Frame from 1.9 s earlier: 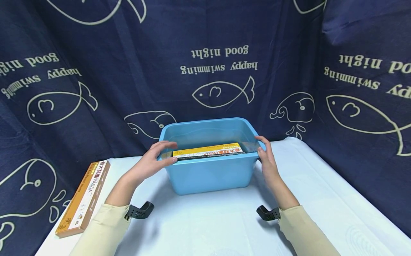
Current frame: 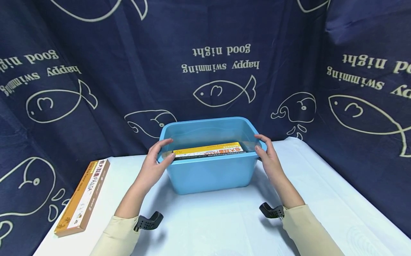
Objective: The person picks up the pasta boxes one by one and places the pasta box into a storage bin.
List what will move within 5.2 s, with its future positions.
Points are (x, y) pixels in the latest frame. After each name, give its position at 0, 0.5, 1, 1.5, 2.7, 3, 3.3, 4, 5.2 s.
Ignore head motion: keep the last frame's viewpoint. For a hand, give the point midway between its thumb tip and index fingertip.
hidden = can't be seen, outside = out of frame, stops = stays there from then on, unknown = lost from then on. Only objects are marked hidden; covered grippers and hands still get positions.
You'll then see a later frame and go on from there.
left hand: (173, 147) (167, 150) (159, 152) (152, 154) (126, 164) (121, 167) (118, 170) (107, 178) (86, 189)

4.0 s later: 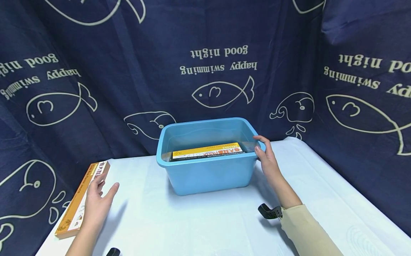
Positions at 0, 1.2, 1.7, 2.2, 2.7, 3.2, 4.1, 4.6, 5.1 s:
orange and white pasta box: (82, 198) (84, 196) (84, 197) (84, 197) (84, 198) (85, 197) (102, 182) (109, 174) (115, 169)
left hand: (107, 180) (86, 191) (81, 196) (76, 202) (78, 208) (78, 207) (90, 192) (95, 186) (101, 182)

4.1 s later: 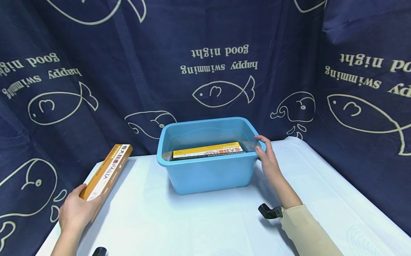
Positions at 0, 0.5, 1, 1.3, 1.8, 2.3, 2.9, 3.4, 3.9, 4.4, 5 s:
orange and white pasta box: (103, 181) (110, 173) (116, 168) (120, 164) (127, 156) (134, 149) (144, 145) (149, 143) (153, 140) (155, 139) (157, 139)
left hand: (91, 191) (96, 185) (102, 181) (106, 178) (113, 169) (120, 161) (129, 155) (133, 148) (138, 143) (142, 140) (140, 145)

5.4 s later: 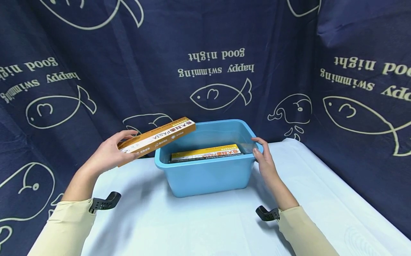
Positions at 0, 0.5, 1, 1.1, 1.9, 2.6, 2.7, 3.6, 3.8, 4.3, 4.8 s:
orange and white pasta box: (155, 140) (155, 140) (153, 138) (153, 139) (154, 138) (162, 136) (164, 136) (178, 136) (180, 137) (183, 140) (185, 141)
left hand: (137, 144) (136, 143) (128, 144) (126, 144) (119, 142) (128, 133) (130, 132) (147, 127) (150, 128) (155, 129) (155, 129)

